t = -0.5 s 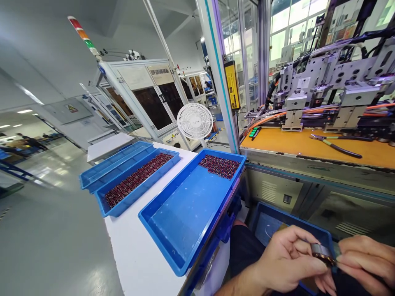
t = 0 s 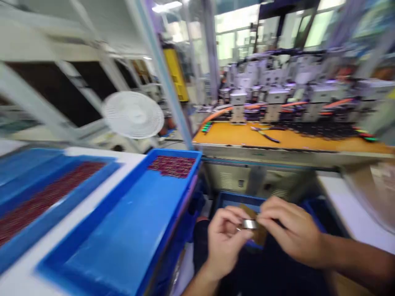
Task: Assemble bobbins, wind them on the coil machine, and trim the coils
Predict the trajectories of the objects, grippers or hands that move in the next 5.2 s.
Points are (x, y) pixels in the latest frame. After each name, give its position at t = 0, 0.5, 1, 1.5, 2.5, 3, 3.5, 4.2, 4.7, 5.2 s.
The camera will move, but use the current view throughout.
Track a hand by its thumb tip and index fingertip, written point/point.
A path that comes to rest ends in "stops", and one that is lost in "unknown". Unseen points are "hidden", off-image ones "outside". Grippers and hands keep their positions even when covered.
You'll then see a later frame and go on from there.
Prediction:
small metal coil with copper windings: (249, 224) (249, 213) (260, 205) (258, 211) (264, 219) (247, 205) (233, 192) (237, 193) (238, 199) (237, 199)
cutting pliers with black and green handles: (264, 134) (264, 134) (264, 134) (264, 134) (264, 134) (264, 134) (264, 134) (276, 220) (268, 221) (265, 221)
left hand: (255, 235)/(241, 228) (248, 222)/(243, 214) (232, 198)/(229, 192) (253, 219)/(255, 204) (260, 228)/(265, 219) unknown
right hand: (262, 218)/(261, 226) (257, 225)/(255, 218) (260, 209)/(261, 200) (261, 227)/(262, 208) (270, 218)/(270, 215) (263, 146)/(263, 141) (260, 139)/(265, 133) (281, 250)/(259, 214) (273, 254)/(248, 219) (275, 251)/(258, 237)

